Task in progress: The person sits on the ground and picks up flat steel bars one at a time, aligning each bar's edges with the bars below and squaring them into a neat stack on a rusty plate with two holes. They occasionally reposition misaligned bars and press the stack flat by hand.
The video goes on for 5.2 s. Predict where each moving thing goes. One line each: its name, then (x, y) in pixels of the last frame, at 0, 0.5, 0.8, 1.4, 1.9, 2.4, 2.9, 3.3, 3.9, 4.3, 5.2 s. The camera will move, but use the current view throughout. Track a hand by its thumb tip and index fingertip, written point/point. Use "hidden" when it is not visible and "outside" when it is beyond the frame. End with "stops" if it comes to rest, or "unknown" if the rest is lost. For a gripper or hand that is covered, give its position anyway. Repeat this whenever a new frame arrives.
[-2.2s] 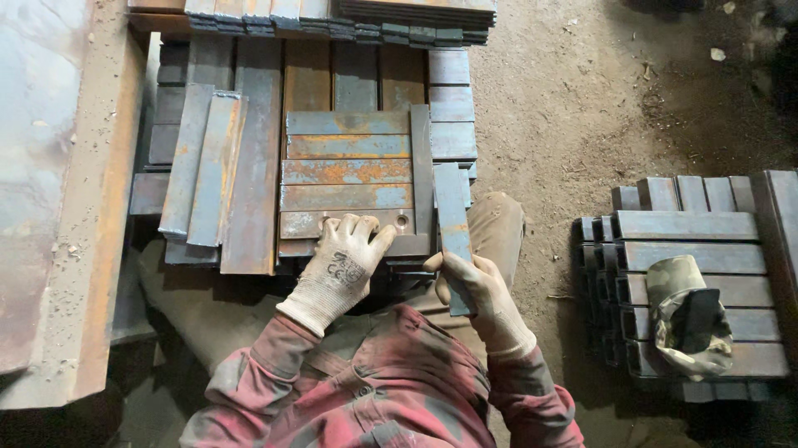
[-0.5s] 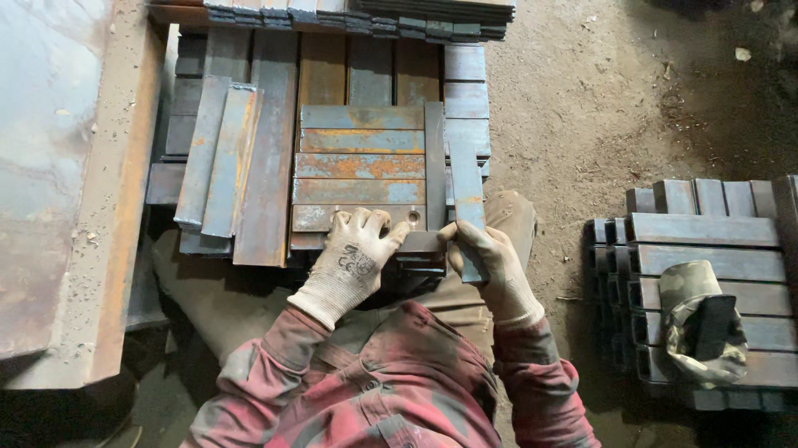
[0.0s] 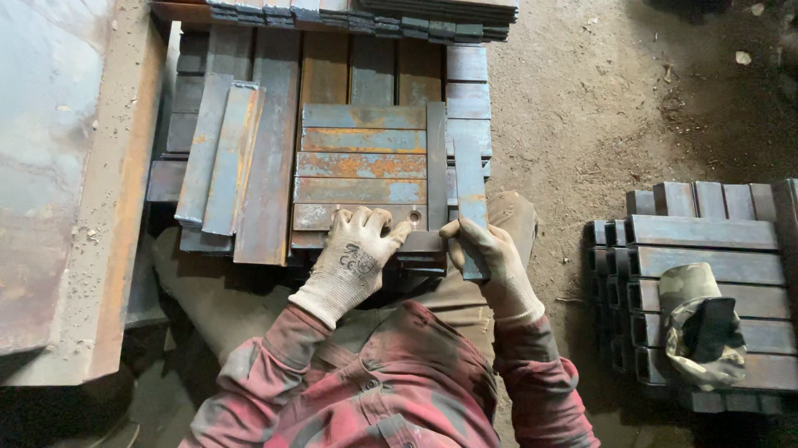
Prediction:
blue steel bar with a rust band: (471, 207) (471, 201) (476, 187) stops
steel try square: (438, 194) (437, 194) (437, 195) (437, 194) (435, 195) (404, 192) stops
white chalk stick: hidden hidden hidden hidden hidden (509, 262) (471, 269) (465, 275) (458, 262) (430, 131) (413, 207)
left hand: (373, 257)/(411, 218) (373, 256)/(410, 220) (375, 255)/(408, 222) (374, 256)/(411, 217) (368, 257)/(395, 226) (343, 257)/(369, 226) (337, 256)/(367, 224) (336, 257)/(364, 225) (359, 251)/(364, 224) (415, 192)/(405, 135) (401, 170)/(403, 139)
right hand: (470, 219)/(447, 236) (469, 214)/(446, 233) (472, 197)/(449, 216) (469, 193)/(454, 210) (496, 192)/(494, 198) (520, 261)/(511, 249) (486, 270)/(481, 264) (480, 276)/(472, 269) (473, 263)/(467, 254) (436, 141)/(437, 125) (420, 208)/(412, 199)

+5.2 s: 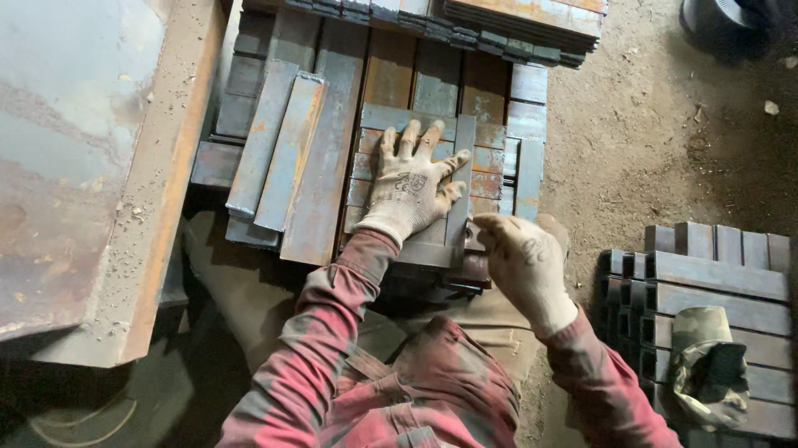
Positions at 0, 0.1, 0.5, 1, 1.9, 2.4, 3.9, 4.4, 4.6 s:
steel try square: (458, 209) (458, 209) (457, 212) (459, 209) (372, 219) (380, 206) (383, 200) (384, 189) (380, 192)
white chalk stick: (475, 229) (472, 237) (472, 244) (472, 252) (447, 245) (440, 240) (450, 177) (402, 107) (400, 109)
left hand: (460, 188)/(465, 157) (461, 188)/(466, 156) (460, 189)/(465, 157) (461, 188)/(463, 157) (395, 268)/(385, 247) (394, 259)/(391, 278) (391, 188)/(385, 160) (388, 183)/(381, 158) (386, 182)/(381, 157)
right hand: (484, 232)/(477, 222) (488, 240)/(481, 232) (490, 130)/(486, 114) (489, 265)/(483, 252) (436, 293)/(447, 252) (440, 282)/(440, 246) (455, 191)/(458, 170) (416, 109)/(408, 100) (416, 111)/(405, 104)

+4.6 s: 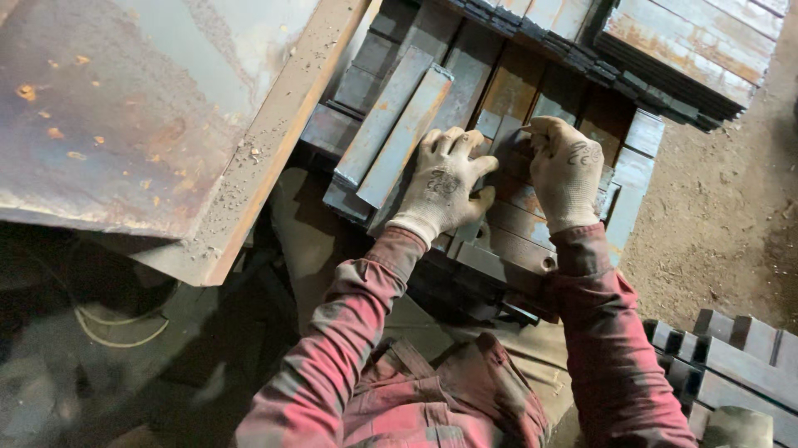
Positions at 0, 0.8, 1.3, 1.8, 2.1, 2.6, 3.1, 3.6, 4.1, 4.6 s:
steel try square: (479, 202) (475, 196) (477, 198) (468, 208) (468, 214) (431, 346) (416, 362) (413, 345) (419, 314) (419, 314)
white chalk stick: (525, 128) (524, 144) (523, 215) (522, 292) (503, 246) (468, 329) (432, 415) (430, 381) (569, 288) hidden
left hand: (488, 194)/(491, 169) (481, 185)/(486, 171) (478, 180)/(487, 169) (480, 180)/(490, 173) (484, 182)/(490, 161) (418, 282)/(420, 268) (423, 361)/(413, 369) (425, 329)/(420, 341) (430, 279)/(420, 266) (437, 218)/(441, 184)
right hand: (541, 134)/(533, 125) (532, 151)/(529, 140) (518, 197)/(504, 183) (535, 309)/(529, 288) (472, 298)/(498, 256) (450, 430)/(463, 394) outside/(428, 424) (432, 434)/(428, 392) (576, 310)/(575, 294) (579, 259)/(602, 246)

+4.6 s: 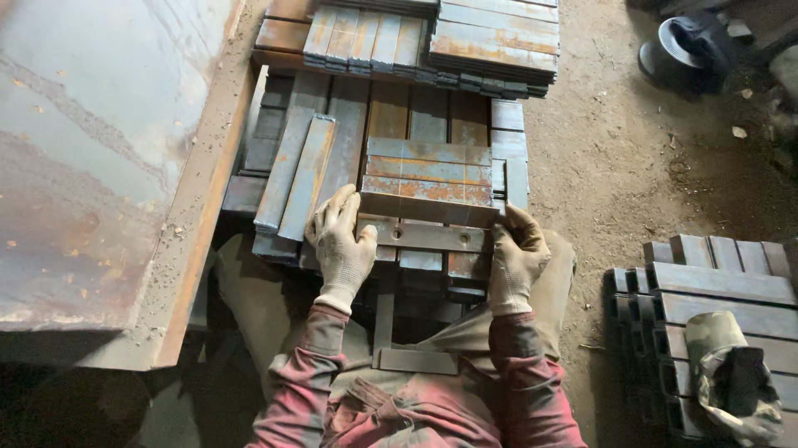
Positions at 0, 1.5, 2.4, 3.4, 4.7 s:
bunch of four rusty flat steel bars: (428, 182) (431, 155) (436, 166) (434, 161) (438, 145)
left hand: (367, 227)/(359, 197) (391, 151)/(370, 118) (398, 163)/(395, 127) (395, 155)/(383, 119) (404, 160)/(414, 133)
right hand: (497, 218)/(510, 201) (482, 161)/(502, 125) (485, 181)/(492, 150) (485, 176)/(493, 149) (472, 135)/(463, 129)

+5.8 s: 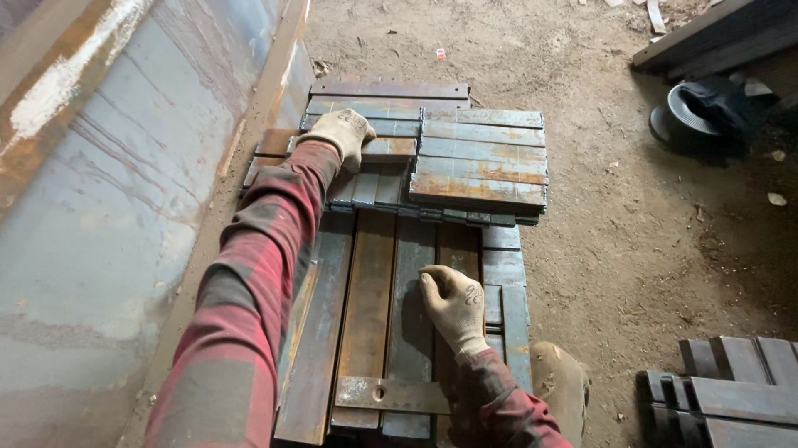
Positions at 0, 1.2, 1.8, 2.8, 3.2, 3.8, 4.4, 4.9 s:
blue flat steel bar with a rusty edge: (287, 316) (287, 316) (287, 316) (287, 316) (287, 316) (287, 316) (280, 329) (360, 333)
left hand: (348, 173)/(367, 149) (351, 157)/(286, 125) (345, 151)/(289, 140) (361, 157)/(399, 104) (367, 161)/(401, 100) (368, 158)/(400, 92) (291, 369)/(249, 341) (359, 378)/(348, 357)
right hand: (424, 276)/(424, 270) (421, 277)/(422, 273) (417, 276)/(419, 272) (418, 276)/(419, 272) (417, 278)/(418, 274) (417, 276)/(418, 272) (418, 279)/(416, 270) outside

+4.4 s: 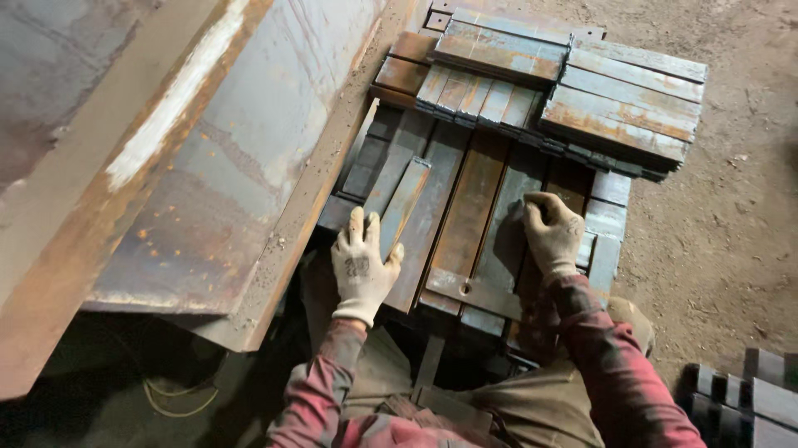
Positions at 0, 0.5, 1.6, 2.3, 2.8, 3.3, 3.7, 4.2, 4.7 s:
white chalk stick: hidden (576, 406) (569, 404) hidden hidden hidden hidden (568, 311) (591, 358)
blue flat steel bar with a rusty edge: (398, 212) (469, 226) (497, 244) (495, 264) (495, 265) (491, 281) stops
left hand: (400, 248)/(372, 214) (461, 267)/(452, 250) (492, 254)/(490, 222) (465, 293)/(450, 237) (438, 298)/(428, 263) (436, 296)/(426, 267) (437, 296)/(427, 270) (438, 294)/(428, 271) (404, 234)/(382, 218)
right hand: (530, 201)/(529, 193) (588, 424)/(584, 407) (577, 416)/(578, 404) (571, 289)/(578, 270) (570, 299)/(568, 288) (565, 330)/(562, 312) (557, 345)/(565, 313) (555, 343)/(560, 315) (572, 380)/(584, 359)

